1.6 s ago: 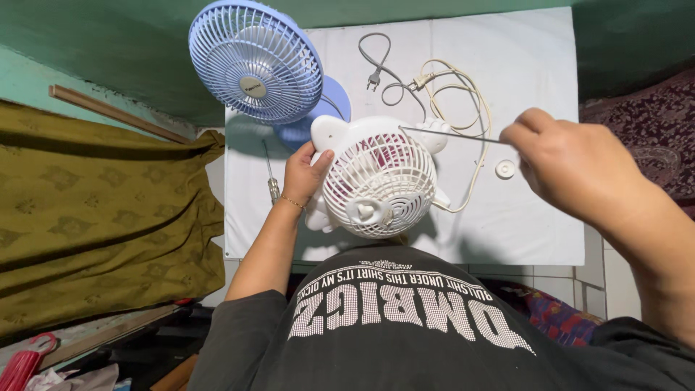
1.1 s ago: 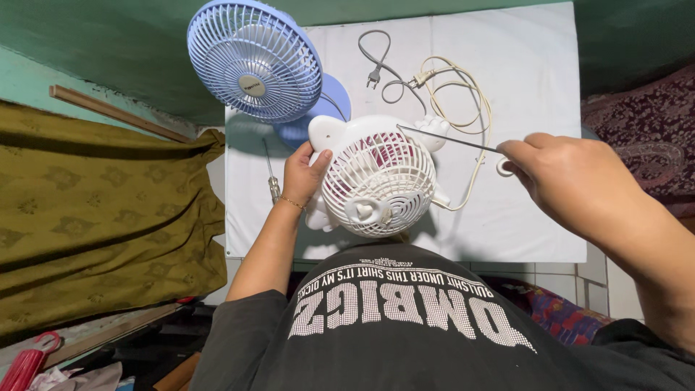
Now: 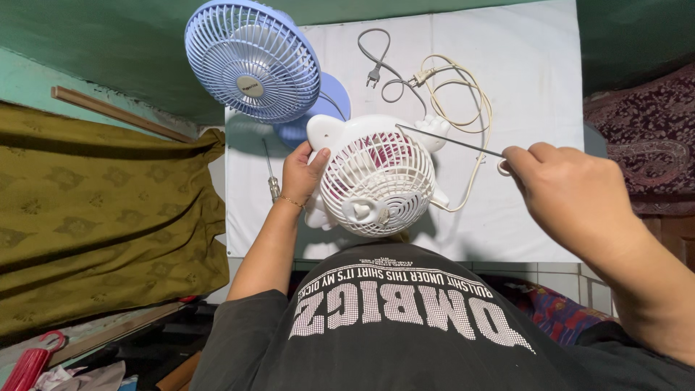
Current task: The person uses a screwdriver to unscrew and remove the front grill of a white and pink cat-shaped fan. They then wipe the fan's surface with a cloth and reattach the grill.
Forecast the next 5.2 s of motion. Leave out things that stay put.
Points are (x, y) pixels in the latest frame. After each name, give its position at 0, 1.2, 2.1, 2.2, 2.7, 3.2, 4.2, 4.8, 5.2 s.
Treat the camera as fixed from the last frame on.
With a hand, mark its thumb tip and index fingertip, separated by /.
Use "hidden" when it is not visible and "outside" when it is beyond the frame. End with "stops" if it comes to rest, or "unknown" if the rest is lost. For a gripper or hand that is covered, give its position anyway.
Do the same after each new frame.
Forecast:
long orange-handled screwdriver: (486, 151) (490, 142) (486, 132) (483, 140) (485, 141) (529, 117) (472, 101) (442, 96) (442, 97)
right hand: (512, 172)/(516, 167) (521, 159)/(519, 148) (524, 152)/(521, 148) (521, 157)/(506, 147) (510, 157)/(512, 154) (513, 156)/(515, 145) (457, 131)/(458, 127) (432, 131)/(433, 127) (429, 134)/(430, 129)

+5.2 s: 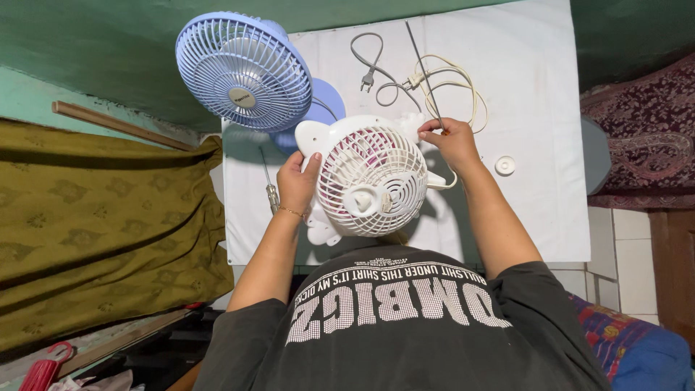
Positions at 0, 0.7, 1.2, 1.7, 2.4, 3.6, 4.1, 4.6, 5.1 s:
white and pink cat-shaped fan: (369, 176) (364, 174) (368, 177) (375, 179) (375, 176) (374, 175) (374, 175) (379, 170) (378, 161)
long orange-handled screwdriver: (432, 99) (491, 139) (495, 158) (487, 157) (494, 154) (494, 136) (491, 150) (503, 153) (548, 125)
left hand: (319, 156)/(320, 154) (313, 154)/(314, 150) (318, 156)/(317, 150) (330, 166)/(324, 154) (331, 159)/(322, 147) (329, 160)/(320, 146) (330, 162)/(320, 147) (336, 150)/(327, 138) (344, 130)/(331, 119)
right hand: (421, 136)/(421, 131) (502, 152)/(496, 141) (529, 169)/(516, 165) (511, 174)/(504, 163) (518, 169)/(506, 153) (518, 151)/(515, 141) (506, 153)/(512, 153) (524, 158)/(516, 173) (560, 160)/(565, 151)

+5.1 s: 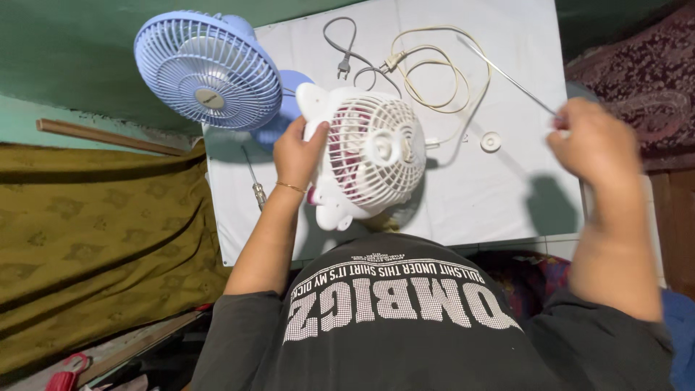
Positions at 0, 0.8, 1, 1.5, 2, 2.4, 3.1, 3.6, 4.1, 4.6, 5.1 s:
long orange-handled screwdriver: (538, 102) (479, 123) (450, 146) (445, 159) (449, 161) (487, 173) (483, 187) (479, 171) stops
left hand: (327, 124)/(314, 114) (326, 171)/(319, 148) (316, 170)/(313, 154) (323, 164)/(323, 149) (326, 158)/(327, 142) stops
right hand: (552, 138)/(557, 128) (454, 151)/(459, 152) (426, 178)/(428, 177) (421, 188)/(420, 188) (422, 186)/(424, 184) (493, 194)/(486, 186) (516, 193)/(494, 182) (503, 172)/(491, 160) (497, 171)/(498, 162) (493, 174)/(498, 166) (499, 176)/(502, 170)

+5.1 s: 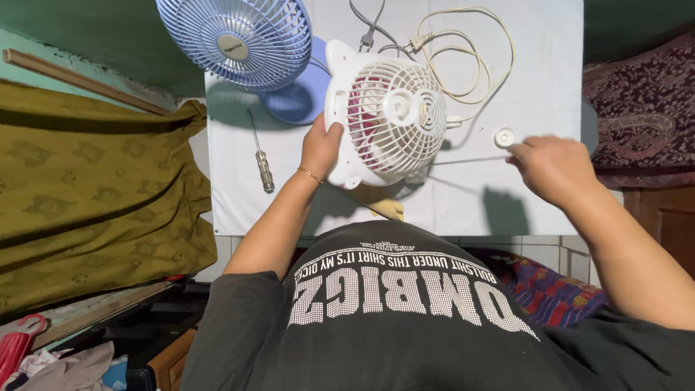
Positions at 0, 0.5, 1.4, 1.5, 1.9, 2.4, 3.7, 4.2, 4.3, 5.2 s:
white and pink cat-shaped fan: (386, 119) (387, 117) (389, 118) (389, 120) (389, 113) (388, 115) (400, 107) (384, 107) stops
long orange-handled screwdriver: (497, 157) (498, 163) (495, 171) (498, 176) (535, 108) (486, 100) (437, 149) (436, 146) (440, 145) (478, 169)
left hand: (338, 123)/(337, 109) (339, 122)/(336, 105) (342, 122)/(339, 106) (342, 123)/(340, 106) (346, 133)/(341, 114) (349, 149)/(338, 114) (362, 140)/(352, 105) (337, 135)/(342, 117) stops
right hand: (513, 163)/(516, 157) (513, 163)/(517, 162) (499, 176)/(501, 178) (513, 178)/(511, 184) (509, 139)/(515, 134) (481, 123)/(483, 127) (413, 171)/(413, 170) (418, 170)/(418, 170) (432, 174)/(430, 170) (521, 181)/(498, 168)

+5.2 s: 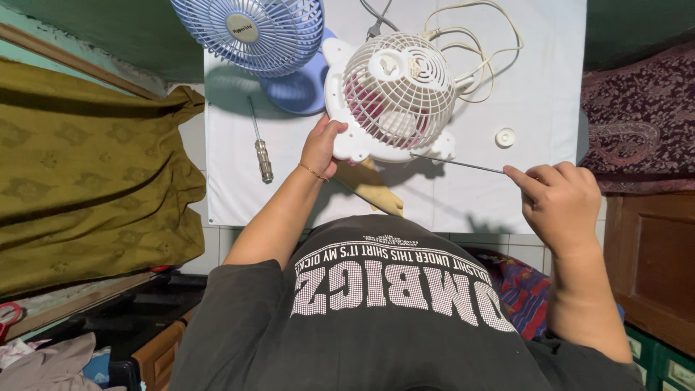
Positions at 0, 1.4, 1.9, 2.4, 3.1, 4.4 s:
long orange-handled screwdriver: (486, 169) (471, 173) (478, 168) (485, 181) (486, 173) (481, 188)
left hand: (343, 127)/(349, 107) (357, 124)/(351, 89) (355, 123)/(348, 101) (355, 123)/(348, 102) (355, 123)/(348, 102) (376, 157)/(368, 145)
right hand: (528, 183)/(507, 169) (503, 191)/(489, 172) (515, 191)/(492, 170) (505, 188)/(503, 168) (514, 187)/(513, 174) (503, 200)/(501, 192)

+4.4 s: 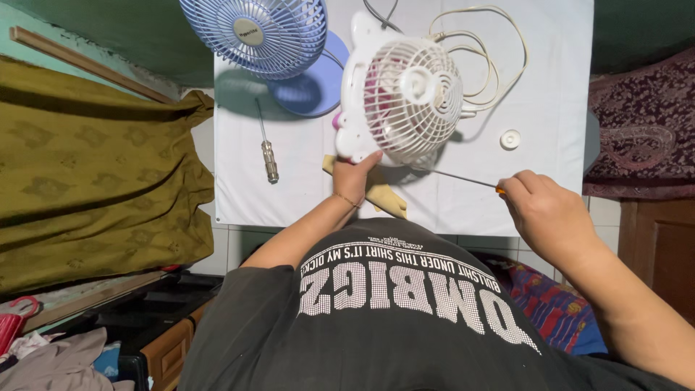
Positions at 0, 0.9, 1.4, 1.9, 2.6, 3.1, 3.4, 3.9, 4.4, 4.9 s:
white and pink cat-shaped fan: (400, 99) (404, 91) (402, 90) (403, 88) (407, 87) (413, 90) (423, 100) (441, 94) (452, 83) (457, 42)
long orange-handled screwdriver: (480, 184) (477, 166) (475, 175) (467, 180) (536, 188) (523, 147) (534, 122) stops
left hand: (379, 155)/(371, 143) (390, 149)/(381, 139) (387, 147)/(377, 136) (387, 145)/(378, 139) (389, 144)/(373, 127) (394, 150)/(383, 136) (409, 168)/(387, 140) (421, 162)/(428, 130) (420, 65)/(408, 14) (412, 59)/(385, 32)
right hand: (506, 198)/(505, 189) (514, 189)/(508, 171) (502, 186)/(500, 176) (490, 193)/(494, 177) (563, 199)/(555, 199) (506, 170)/(519, 169) (463, 158)/(488, 128) (492, 111)/(484, 86) (465, 146)/(502, 108) (518, 61)/(520, 40)

